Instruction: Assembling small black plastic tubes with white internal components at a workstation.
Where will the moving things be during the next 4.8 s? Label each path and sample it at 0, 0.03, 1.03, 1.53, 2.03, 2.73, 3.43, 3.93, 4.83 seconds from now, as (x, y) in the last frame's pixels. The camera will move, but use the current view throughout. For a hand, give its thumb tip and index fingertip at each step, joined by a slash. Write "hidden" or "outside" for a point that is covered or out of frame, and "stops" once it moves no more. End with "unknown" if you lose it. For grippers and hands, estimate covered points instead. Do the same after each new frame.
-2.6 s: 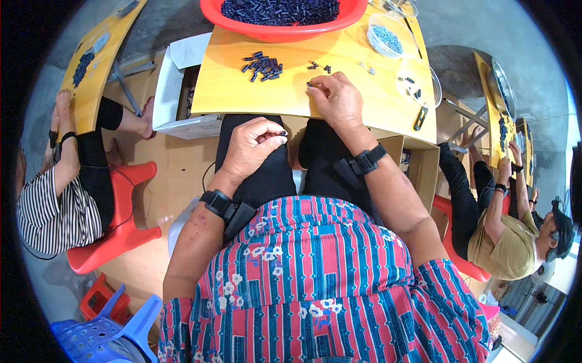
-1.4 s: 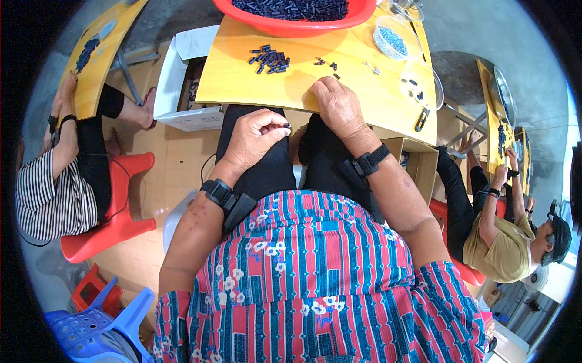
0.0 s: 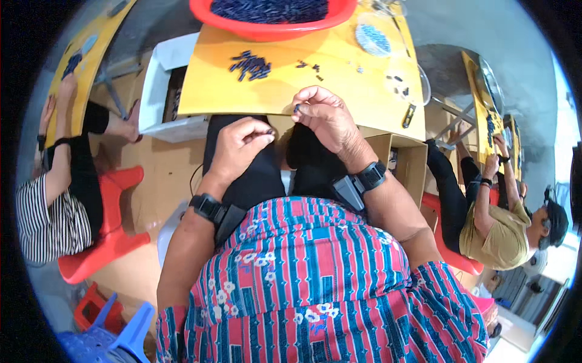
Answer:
small black plastic tube: (271, 132) (269, 133) (264, 145) (264, 143) (263, 140) (263, 138) (265, 135) (265, 136) (269, 131)
tiny white insert: hidden hidden hidden hidden (341, 81) (326, 82) stops
left hand: (268, 138)/(266, 135) (266, 139)/(265, 135) (263, 152)/(262, 148) (263, 149)/(261, 146) (262, 146)/(260, 143) (262, 145)/(261, 141) (262, 143)/(262, 139) (262, 143)/(261, 139) (269, 138)/(267, 133)
right hand: (303, 108)/(301, 97) (306, 106)/(304, 95) (351, 75)/(350, 65) (347, 80)/(349, 74) (349, 83)/(347, 78) (337, 86)/(334, 83) (333, 87)/(330, 84) (337, 87)/(329, 80) (335, 88)/(331, 85)

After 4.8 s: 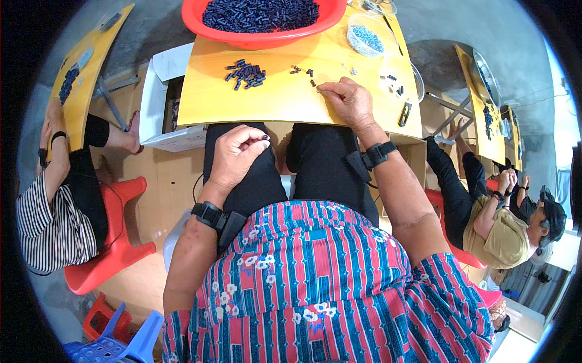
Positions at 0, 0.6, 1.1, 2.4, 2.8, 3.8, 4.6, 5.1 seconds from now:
small black plastic tube: (266, 137) (269, 137) (278, 129) (289, 108) stops
tiny white insert: (317, 89) hidden hidden (294, 107) (292, 108) hidden (286, 107) (286, 107)
left hand: (265, 145)/(263, 140) (267, 143)/(265, 139) (276, 137)/(274, 134) (287, 115)/(284, 115) (288, 112)/(286, 112) (284, 115)/(278, 115) stops
right hand: (327, 92)/(323, 90) (324, 94)/(322, 91) (322, 92)/(323, 91) (300, 105)/(299, 101) (301, 106)/(296, 101) (298, 114)/(289, 109) (314, 103)/(311, 90) (319, 93)/(312, 87)

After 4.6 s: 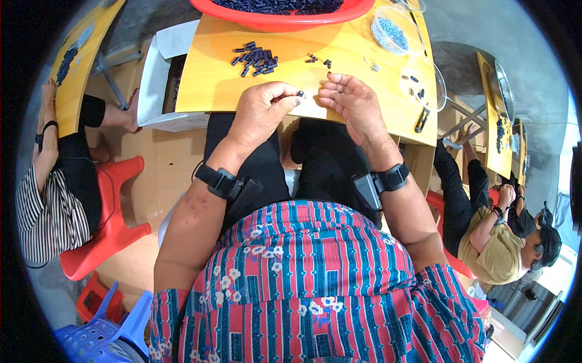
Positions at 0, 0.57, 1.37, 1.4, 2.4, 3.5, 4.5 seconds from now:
short black plastic tube cap: hidden hidden (330, 87) (330, 87) (321, 90) (309, 94) (306, 96)
right hand: (332, 92)/(329, 79) (338, 82)/(331, 75) (336, 82)/(326, 68) (335, 81)/(326, 68) (323, 93)/(322, 79) (314, 94)/(310, 85) (315, 95)/(301, 91)

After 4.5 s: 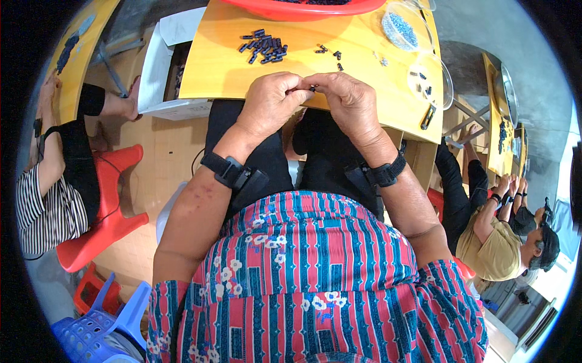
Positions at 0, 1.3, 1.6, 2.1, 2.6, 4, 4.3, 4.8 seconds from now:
small black plastic tube: (311, 88) (313, 88) (312, 91) (313, 85) (310, 91) hidden (313, 101) (327, 93)
short black plastic tube cap: (315, 87) (316, 88) (315, 91) (315, 85) hidden hidden (315, 101) (329, 90)
left hand: (308, 96)/(303, 94) (310, 93)/(306, 92) (310, 95)/(308, 95) (308, 92)/(306, 89) (306, 95)/(306, 90) (310, 122)/(310, 113) (308, 109)/(305, 104) (284, 130)/(288, 128)
right hand: (323, 86)/(310, 82) (323, 79)/(315, 80) (321, 83)/(313, 85) (321, 80)/(315, 82) (316, 86)/(314, 87) (313, 116)/(321, 116) (319, 110)/(308, 94) (325, 102)/(328, 84)

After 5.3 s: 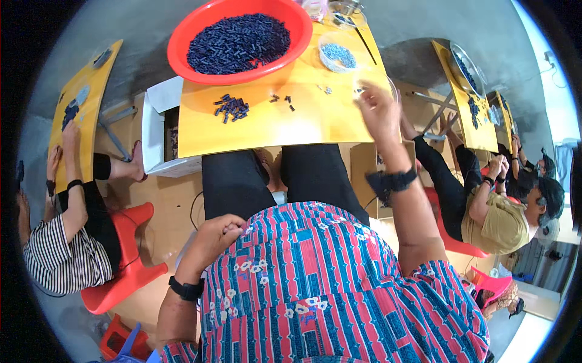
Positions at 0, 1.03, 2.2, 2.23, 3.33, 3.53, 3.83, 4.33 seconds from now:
left hand: (238, 230)/(240, 225) (267, 230)/(269, 222) (232, 264)/(240, 242) (230, 265)/(240, 242) (214, 293)/(219, 271) unknown
right hand: (354, 106)/(356, 91) (277, 215)/(285, 213) (268, 209)/(275, 208) (268, 209)/(274, 208) (266, 205)/(275, 204) stops

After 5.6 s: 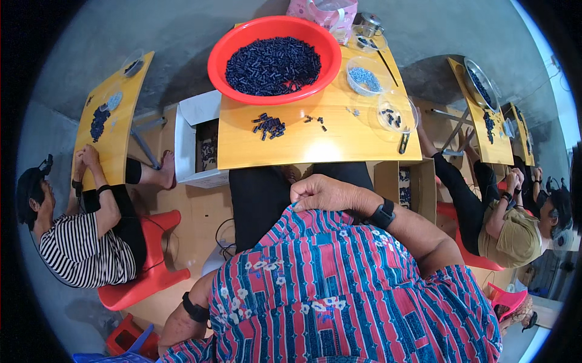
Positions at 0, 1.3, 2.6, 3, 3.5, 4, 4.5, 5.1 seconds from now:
right hand: (294, 209)/(300, 210) (307, 204)/(312, 202) (290, 131)/(290, 124) (290, 128)/(290, 124) (292, 164)/(291, 149) (304, 147)/(301, 148) (314, 196)/(314, 183) (312, 186)/(313, 179)

